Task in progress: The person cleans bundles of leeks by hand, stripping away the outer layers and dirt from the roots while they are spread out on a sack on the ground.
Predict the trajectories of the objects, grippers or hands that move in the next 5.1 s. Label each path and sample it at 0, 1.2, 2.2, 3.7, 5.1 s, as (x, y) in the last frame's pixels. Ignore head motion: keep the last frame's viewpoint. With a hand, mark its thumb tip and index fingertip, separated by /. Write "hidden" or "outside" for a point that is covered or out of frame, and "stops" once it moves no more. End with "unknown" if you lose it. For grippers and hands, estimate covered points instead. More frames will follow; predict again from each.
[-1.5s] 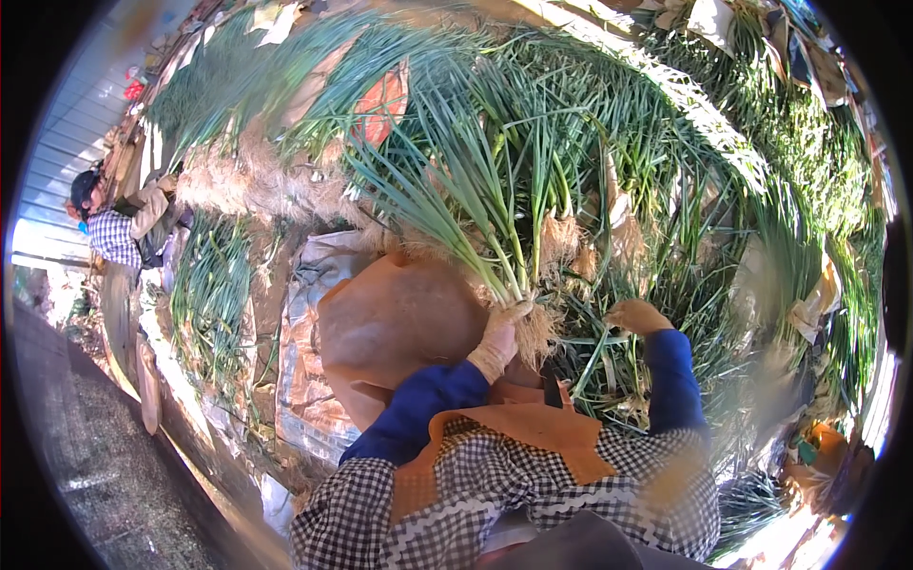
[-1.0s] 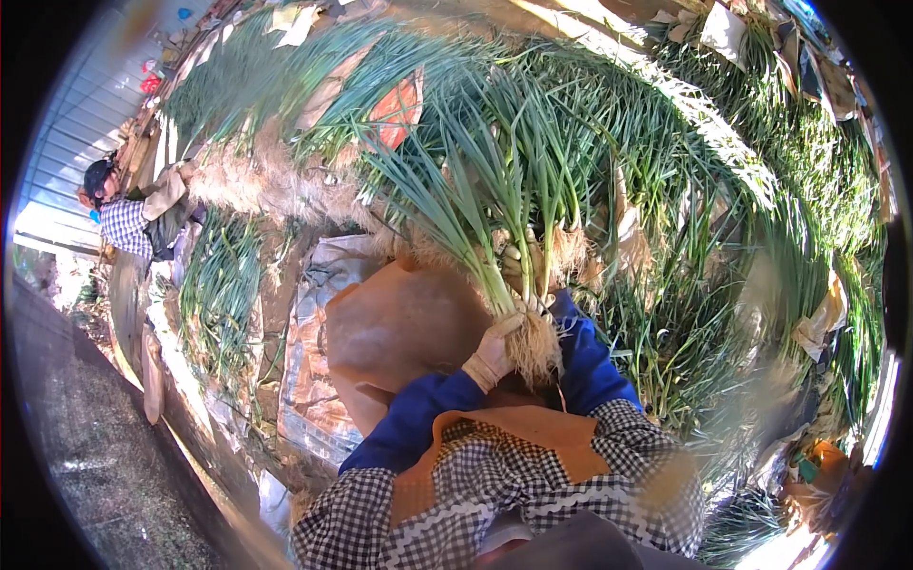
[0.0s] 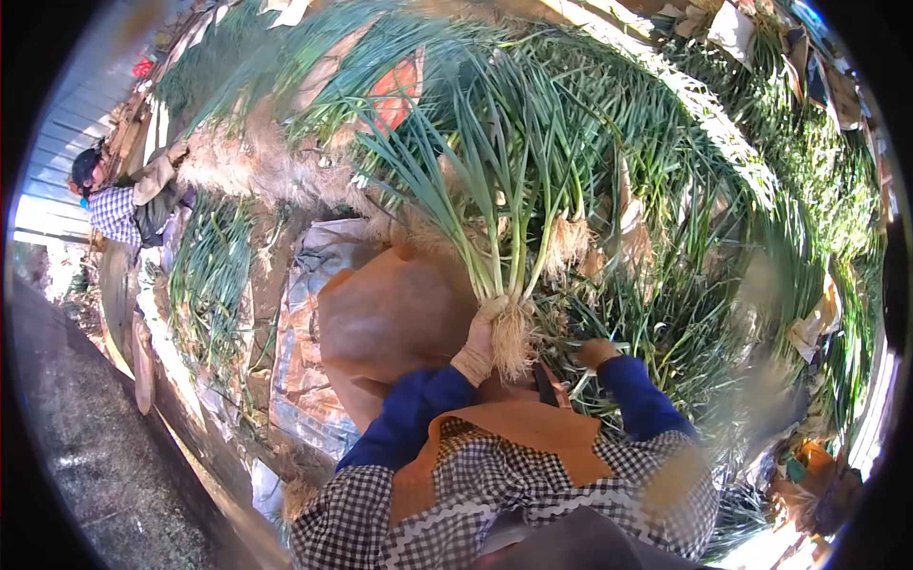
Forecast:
left hand: (500, 297)/(513, 294) (512, 287)/(522, 283) (510, 309)/(523, 298) (516, 313)/(528, 306) (513, 318)/(523, 308)
right hand: (563, 346)/(573, 338) (523, 287)/(526, 291) (536, 246)/(534, 245) (534, 238)/(532, 245) (644, 301)/(646, 305)

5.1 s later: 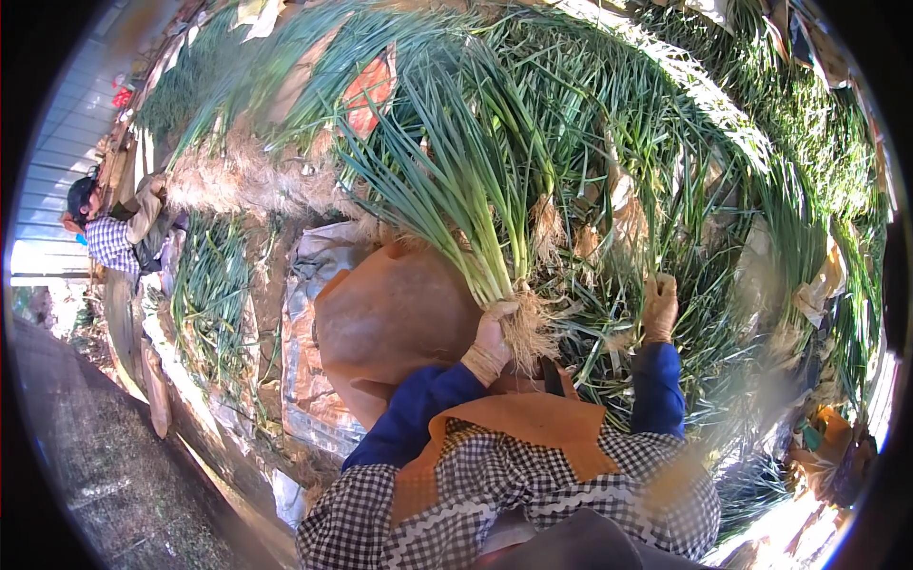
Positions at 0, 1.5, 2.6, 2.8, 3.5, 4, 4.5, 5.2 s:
left hand: (510, 307)/(520, 296) (505, 299)/(512, 294) (511, 306)/(519, 298) (514, 310)/(523, 301) (492, 306)/(506, 298) (517, 304)/(525, 301) stops
right hand: (644, 279)/(647, 283) (553, 273)/(546, 290) (523, 267)/(523, 267) (536, 277)/(534, 271) (511, 241)/(509, 240) (536, 257)/(543, 263) (563, 281)/(568, 271) (636, 299)/(626, 310)

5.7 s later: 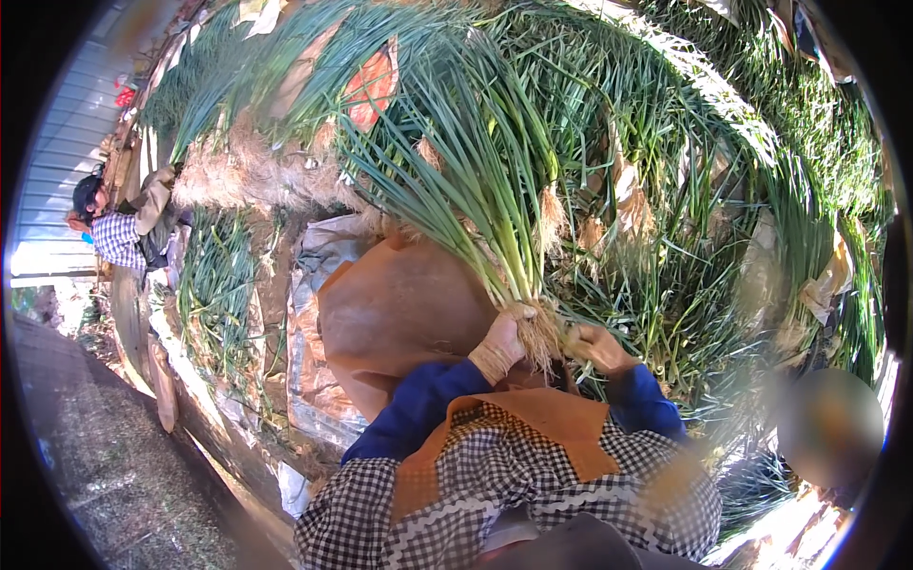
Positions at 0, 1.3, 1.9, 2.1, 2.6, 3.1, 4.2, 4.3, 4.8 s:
large bundle of leeks: (489, 214) (477, 207) (481, 208) (483, 204) (496, 205) (365, 155) (446, 213) (438, 214) (437, 217)
left hand: (529, 310)/(540, 301) (535, 301)/(538, 300) (529, 299)/(533, 291) (530, 299)/(532, 286) (522, 296)/(536, 283) (373, 277)/(391, 230) (513, 287)/(522, 268) stops
right hand: (570, 347)/(573, 350) (532, 249)/(550, 236) (574, 322)/(590, 314) (531, 297)/(541, 294) (580, 314)/(581, 301) (565, 236)/(569, 242) (517, 252)/(522, 261) (557, 291)/(557, 302) (526, 240)/(536, 240)

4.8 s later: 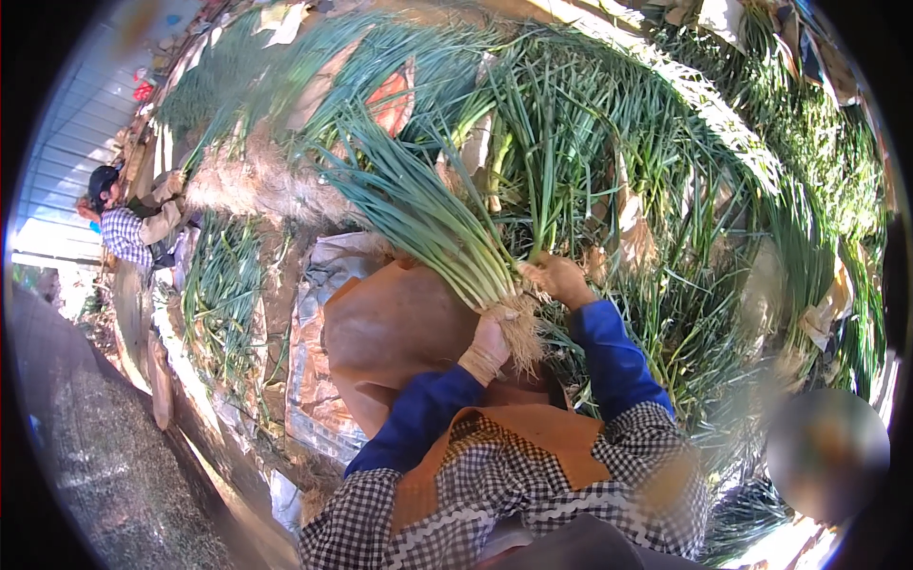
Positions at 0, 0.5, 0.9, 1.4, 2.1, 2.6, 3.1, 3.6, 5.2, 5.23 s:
small bunch of leeks: (544, 192) (544, 192) (536, 188) (487, 157) (513, 203) (493, 209) (484, 243) (499, 229) (505, 230) (510, 227)
left hand: (514, 311)/(525, 291) (522, 312)/(533, 292) (528, 310)/(537, 289) (534, 312)/(546, 294) (508, 307)/(522, 285) (510, 305)/(519, 294) (498, 302)/(509, 289) (502, 297)/(510, 289) (490, 292)/(500, 281) (491, 292)/(501, 280)
right hand: (534, 266)/(543, 267) (530, 234)/(524, 251) (541, 232)/(530, 251) (549, 242)/(543, 255) (564, 278)/(567, 259) (516, 227)/(506, 239) (539, 280)/(538, 291) (518, 272)/(530, 268) (595, 314)/(595, 315) (576, 282)/(574, 289)

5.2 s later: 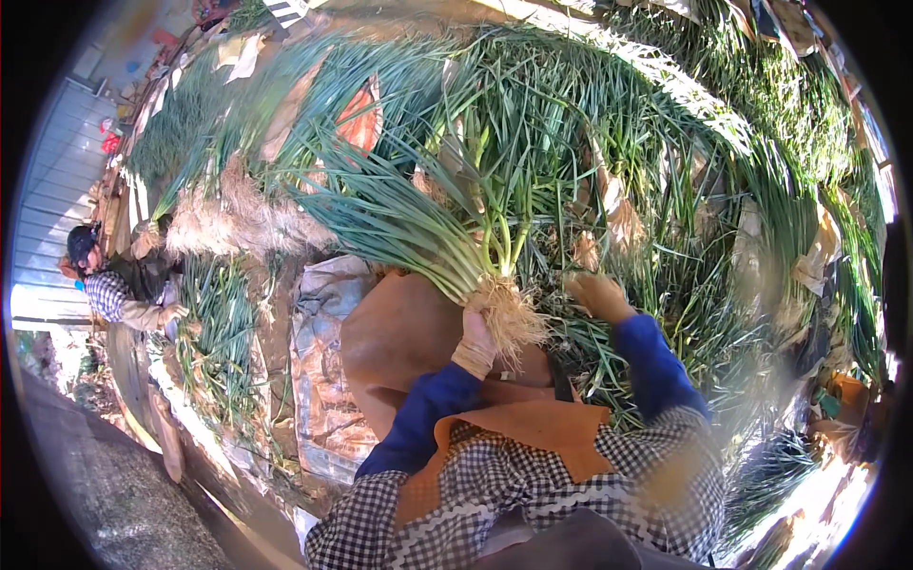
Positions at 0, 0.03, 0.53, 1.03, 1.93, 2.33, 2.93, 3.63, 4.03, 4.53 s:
left hand: (485, 295)/(494, 282) (487, 294)/(494, 281) (484, 294)/(493, 281) (484, 289)/(501, 282) (473, 298)/(492, 290) (474, 293)/(488, 281) (482, 293)/(497, 280) (448, 283)/(475, 267) (427, 288)/(455, 272) (467, 283)/(486, 267)
right hand: (591, 300)/(591, 301) (568, 271)/(566, 279) (590, 320)/(598, 328) (521, 302)/(527, 303) (509, 230)/(494, 237) (573, 359)/(579, 351) (519, 285)/(518, 276) (554, 225)/(537, 207) (581, 317)/(574, 328) (523, 309)/(516, 300)

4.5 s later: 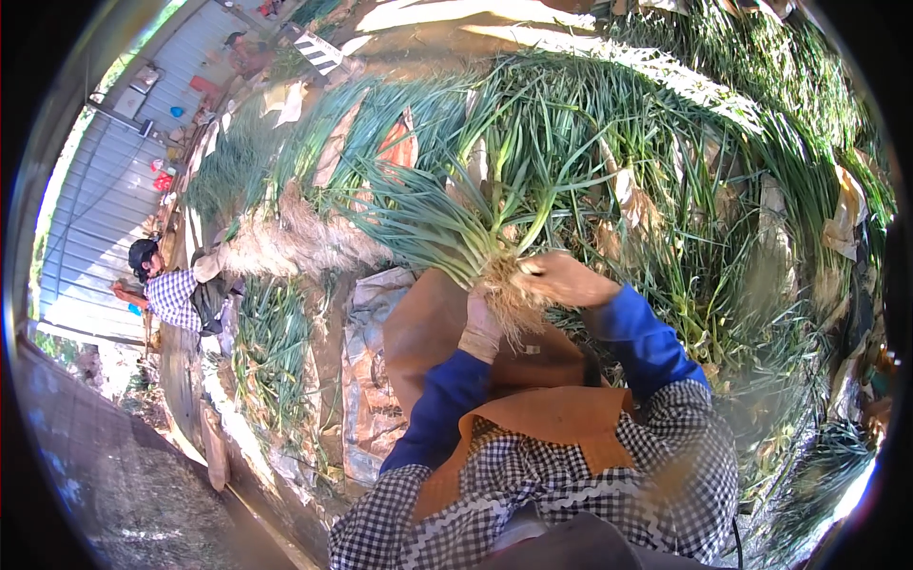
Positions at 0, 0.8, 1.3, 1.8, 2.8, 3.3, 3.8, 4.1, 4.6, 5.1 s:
large bundle of leeks: (464, 239) (442, 238) (389, 226) (393, 237) (408, 256) (411, 270) (252, 296) (199, 351) (357, 427) (405, 415)
small bunch of leeks: (531, 217) (485, 193) (451, 196) (444, 204) (457, 217) (461, 247) hidden hidden hidden hidden
left hand: (489, 272)/(506, 257) (418, 266)/(427, 231) (343, 262)/(368, 228) (363, 256)/(387, 222) (379, 274)/(394, 243) (383, 297)/(410, 277) (194, 329)/(199, 304) (160, 400)/(163, 381) (393, 440)/(396, 430) (483, 432)/(488, 428)
right hand: (530, 278)/(527, 275) (592, 273)/(599, 283) (481, 352)/(467, 362) (510, 278)/(515, 246) (512, 322)/(514, 309) (435, 365)/(425, 353) (490, 313)/(495, 319) (499, 285)/(506, 295) (499, 276)/(508, 287) (578, 289)/(587, 294)

